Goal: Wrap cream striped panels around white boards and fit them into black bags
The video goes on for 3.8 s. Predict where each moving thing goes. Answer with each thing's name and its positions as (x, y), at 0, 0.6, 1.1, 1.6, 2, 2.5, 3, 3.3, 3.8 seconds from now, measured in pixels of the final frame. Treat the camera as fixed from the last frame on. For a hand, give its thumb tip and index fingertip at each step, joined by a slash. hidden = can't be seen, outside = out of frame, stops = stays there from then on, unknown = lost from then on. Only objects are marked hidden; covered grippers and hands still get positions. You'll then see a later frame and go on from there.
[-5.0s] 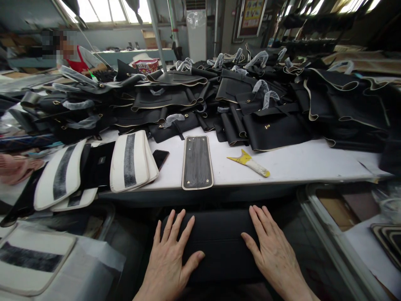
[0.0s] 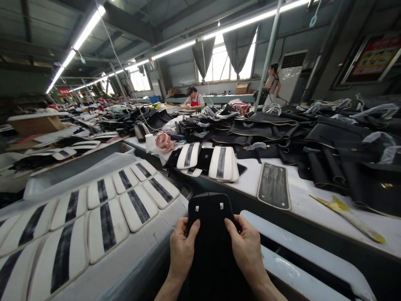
black bag with metal studs: (211, 247) (218, 242) (187, 259) (215, 241) (203, 240) (205, 238) (212, 239) (211, 243) (213, 247)
left hand: (198, 221)/(196, 222) (196, 219)/(197, 228) (206, 240)/(215, 228) (176, 261)/(177, 227) (189, 225)/(187, 217) (192, 215)/(189, 227) (198, 210)/(193, 226) (195, 210)/(189, 230) (197, 232)/(201, 222)
right hand: (225, 217)/(224, 220) (235, 221)/(232, 220) (215, 246)/(207, 241) (241, 230)/(227, 223) (220, 223)/(218, 226) (225, 220)/(223, 233) (229, 228)/(225, 230) (230, 234)/(228, 230) (232, 233)/(232, 234)

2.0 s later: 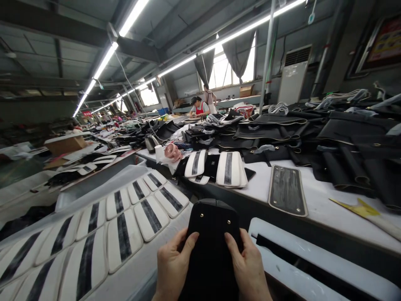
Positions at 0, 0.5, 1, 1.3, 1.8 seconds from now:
black bag with metal studs: (211, 251) (213, 248) (220, 249) (219, 254) (221, 259)
left hand: (196, 235)/(195, 227) (199, 225)/(197, 237) (204, 220)/(201, 236) (201, 220)/(196, 240) (204, 242)/(208, 232)
right hand: (228, 233)/(227, 236) (232, 230)/(232, 244) (237, 238)/(235, 240) (239, 244)/(238, 240) (241, 244)/(242, 244)

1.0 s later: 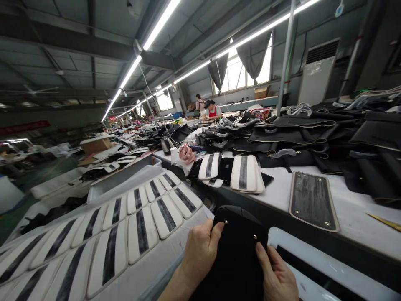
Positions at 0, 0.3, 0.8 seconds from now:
black bag with metal studs: (237, 255) (236, 259) (238, 265)
left hand: (220, 223)/(217, 239) (218, 223)/(213, 242) (221, 245)/(224, 236)
right hand: (256, 246)/(252, 247) (257, 252)/(255, 248) (259, 252)/(260, 253)

